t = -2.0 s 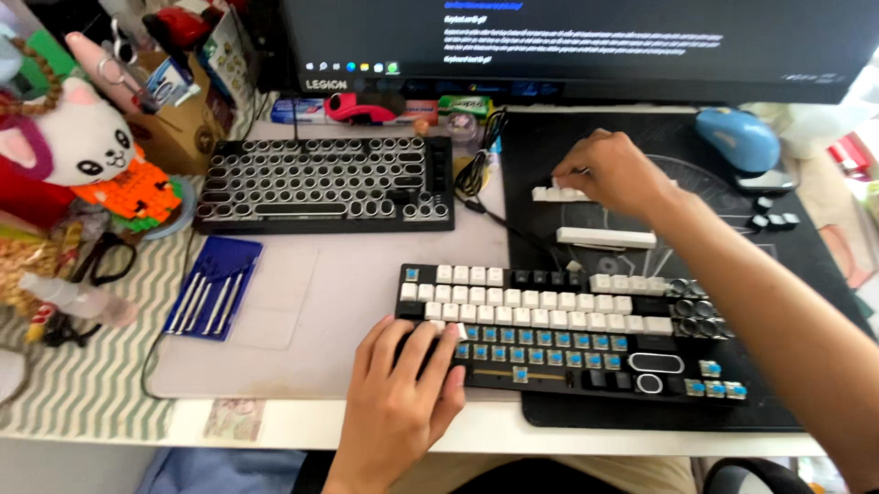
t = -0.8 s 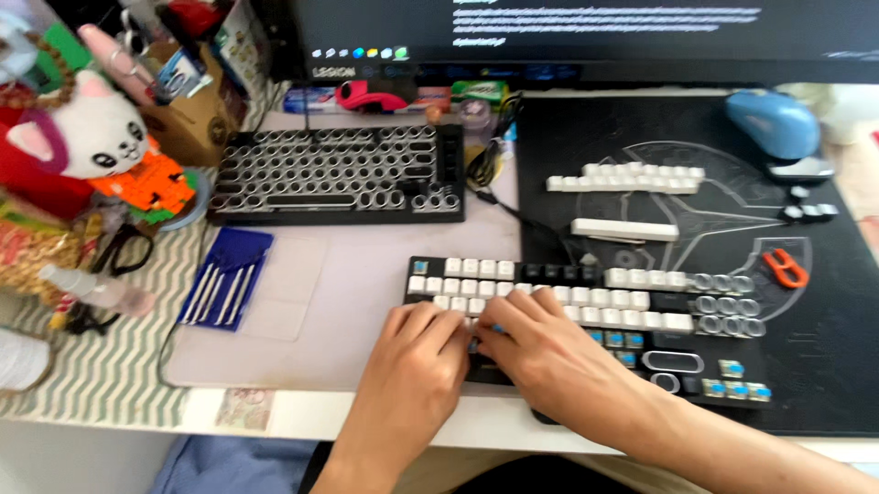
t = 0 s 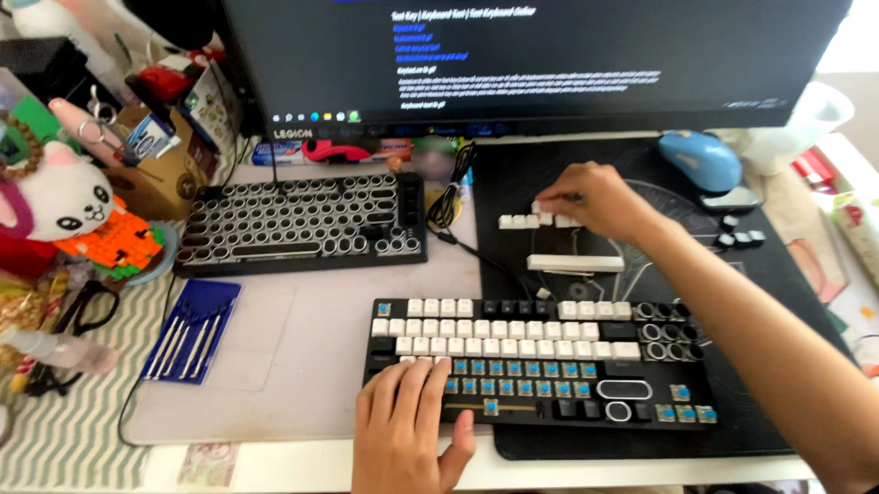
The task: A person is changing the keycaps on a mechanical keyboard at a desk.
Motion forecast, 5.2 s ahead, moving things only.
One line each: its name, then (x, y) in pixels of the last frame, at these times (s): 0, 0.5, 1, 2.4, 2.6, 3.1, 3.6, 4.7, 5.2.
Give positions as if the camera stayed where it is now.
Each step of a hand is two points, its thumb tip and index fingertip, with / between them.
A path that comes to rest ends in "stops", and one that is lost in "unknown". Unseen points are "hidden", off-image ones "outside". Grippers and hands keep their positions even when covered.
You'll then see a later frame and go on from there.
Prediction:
pair of white keycaps: (543, 206) (540, 198) (479, 303) (489, 357) (470, 366) stops
pair of white keycaps: (574, 208) (574, 208) (574, 208) (574, 208) (574, 208) (567, 199) (530, 258) (510, 367) (507, 370)
left hand: (466, 413)/(445, 363) (469, 411)/(447, 369) (470, 416)/(443, 371) (476, 418)/(473, 374) (482, 418)/(482, 369) (486, 420)/(479, 370) (486, 423)/(478, 369) (508, 412)/(500, 364) (511, 412)/(499, 368)
right hand: (540, 207)/(536, 202) (540, 201)/(541, 201) (511, 317)/(481, 312) (528, 364)/(495, 359) (599, 210)/(578, 205) (572, 198)/(564, 194) (540, 271)/(540, 259) (518, 383)/(516, 378) (511, 382)/(530, 386)

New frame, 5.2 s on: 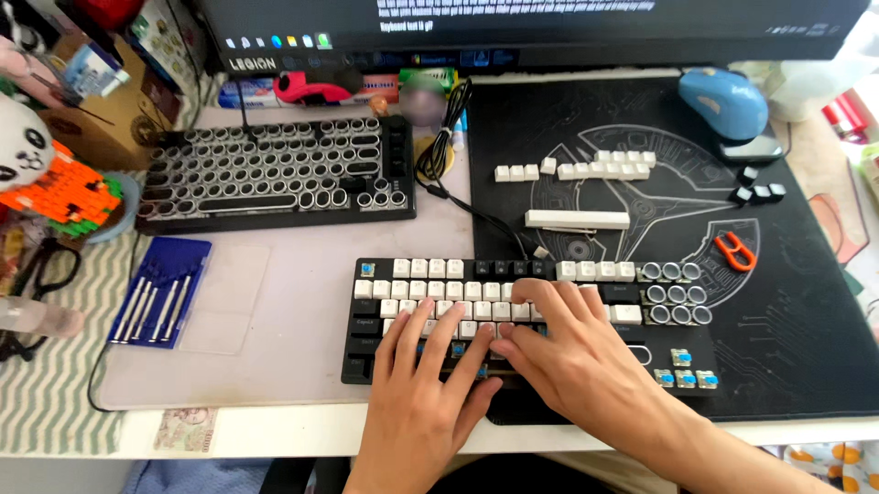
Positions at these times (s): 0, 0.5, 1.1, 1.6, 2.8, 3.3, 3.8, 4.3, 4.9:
pair of white keycaps: (611, 156) (611, 156) (601, 152) (604, 137) (533, 329) (537, 330) (526, 333) stops
pair of white keycaps: (641, 156) (641, 156) (641, 156) (641, 156) (641, 156) (641, 156) (641, 156) (640, 151) (580, 314)
left hand: (500, 374)/(489, 329) (524, 381)/(517, 333) (518, 370)/(513, 327) (518, 370)/(511, 330) (537, 382)/(523, 331) (543, 378)/(533, 330) (543, 376)/(531, 333) (570, 401)/(540, 330) (573, 397)/(549, 332)
right hand: (501, 343)/(521, 346) (600, 318)/(608, 324) (600, 154)/(594, 144) (600, 143)/(601, 130) (540, 344)/(543, 334) (548, 348)/(571, 351) (649, 157)/(634, 140) (641, 150)/(633, 140) (585, 330)/(580, 317)

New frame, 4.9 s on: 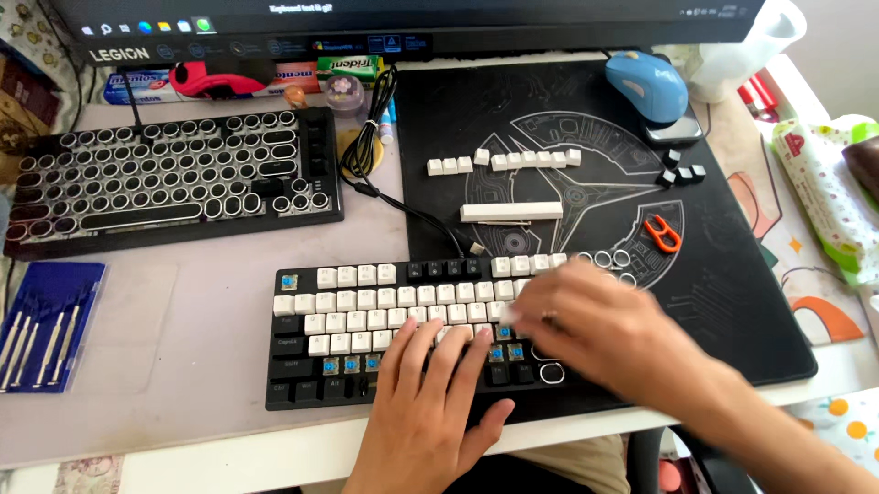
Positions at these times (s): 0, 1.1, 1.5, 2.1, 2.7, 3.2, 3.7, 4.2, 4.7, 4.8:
pair of white keycaps: (510, 316) (530, 331) (516, 329) stops
small bunch of white keycaps: (442, 166) (442, 166) (442, 166) (434, 165) (368, 259) (309, 363) (307, 380) (322, 367) hidden hidden
left hand: (512, 399)/(485, 334) (529, 388)/(510, 331) (525, 390)/(514, 331) (254, 385)/(265, 357) (247, 400)/(261, 375) (286, 414)/(296, 382) (303, 397)/(302, 384) (309, 397)/(309, 378) (351, 399)/(358, 362) (349, 396)/(351, 365)
right hand: (517, 330)/(512, 317) (528, 368)/(520, 341) (585, 252)/(577, 242) (438, 179)/(424, 155) (384, 261)/(374, 252) (325, 376)/(329, 364) (327, 384)/(333, 382) (338, 371)/(375, 376) (467, 176)/(456, 169) (468, 176)/(462, 172)

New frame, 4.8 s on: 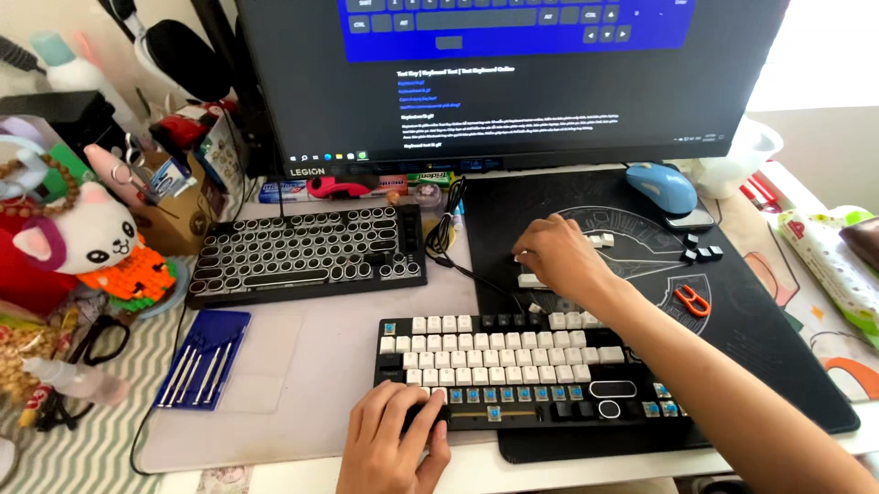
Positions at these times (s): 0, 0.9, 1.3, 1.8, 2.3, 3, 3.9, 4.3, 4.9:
white keycap: (519, 257) (446, 396) (457, 395) stops
white keycap: (531, 241) (531, 241) (531, 241) (532, 239) (472, 394) (476, 395) hidden hidden hidden
white keycap: (546, 244) (546, 244) (546, 244) (546, 244) (546, 244) (546, 244) (491, 393) stops
left hand: (440, 421)/(441, 395) (438, 418)/(432, 402) (453, 430)/(455, 393) (454, 429)/(455, 391) (454, 428)/(457, 393) (463, 431)/(474, 392) (458, 428)/(469, 393) stops
right hand: (521, 257)/(516, 254) (461, 402)/(461, 404) (480, 335)/(484, 320) (534, 242)/(528, 238) (476, 406)/(475, 396) (479, 404)/(491, 402) (488, 401)/(492, 398) (489, 407)/(490, 400) (494, 410)/(496, 405)

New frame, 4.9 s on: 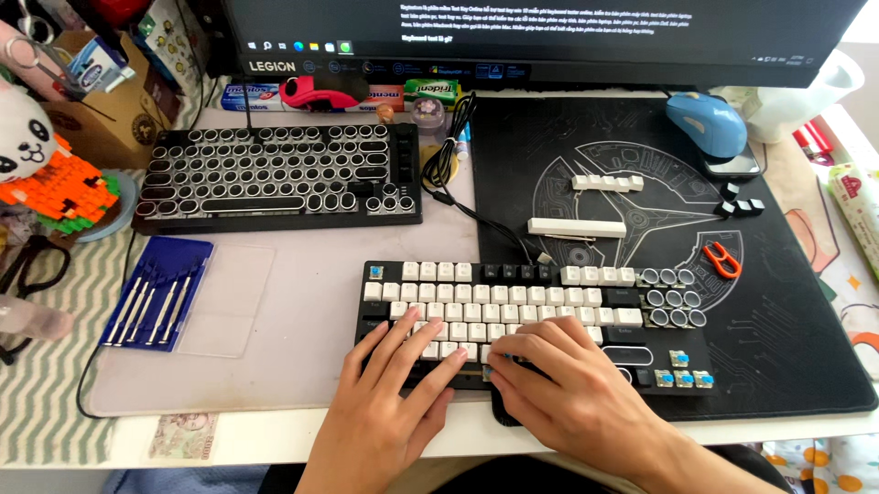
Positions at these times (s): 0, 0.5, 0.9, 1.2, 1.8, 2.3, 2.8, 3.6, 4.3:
pair of white keycaps: (586, 182) (586, 182) (586, 182) (586, 182) (558, 210) (517, 350) stops
left hand: (450, 383)/(463, 351) (451, 384)/(466, 350) (461, 392)/(470, 356) (506, 427)/(498, 357) (492, 417)/(496, 359) (512, 417)/(513, 356) (514, 402)/(507, 359) (458, 389)/(445, 341) (441, 378)/(437, 346)
right hand: (494, 374)/(496, 368) (493, 370)/(493, 362) (496, 370)/(498, 367) (606, 189)/(598, 167) (568, 220)/(566, 210) (519, 361)/(521, 364) (523, 368)/(528, 363) (565, 298)/(558, 291) (605, 190)/(601, 177)

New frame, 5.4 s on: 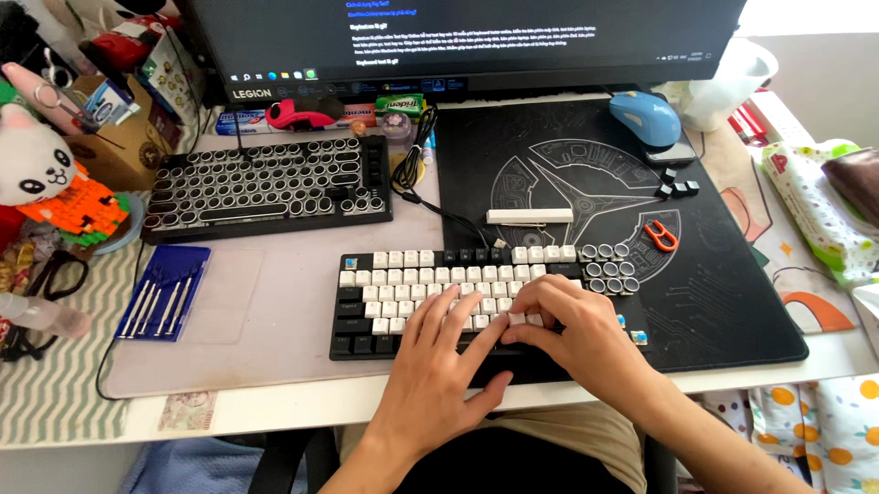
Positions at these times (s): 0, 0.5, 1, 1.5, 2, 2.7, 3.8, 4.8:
white spacebar keycap: (530, 215) (530, 215) (530, 215) (530, 215) (530, 215) (439, 334) (438, 343) (455, 338)
left hand: (509, 369)/(505, 317) (507, 361)/(503, 317) (503, 366)/(486, 309) (400, 347)/(380, 306) (398, 351)/(378, 307) (404, 356)/(389, 324) (409, 354)/(406, 345) (433, 359)/(433, 327)
right hand: (505, 332)/(520, 317) (529, 343)/(511, 324) (532, 328)/(532, 326) (532, 329)/(554, 343) (550, 221)/(536, 194) (481, 338)/(472, 337) (487, 353)/(475, 336) (661, 174)/(662, 168)

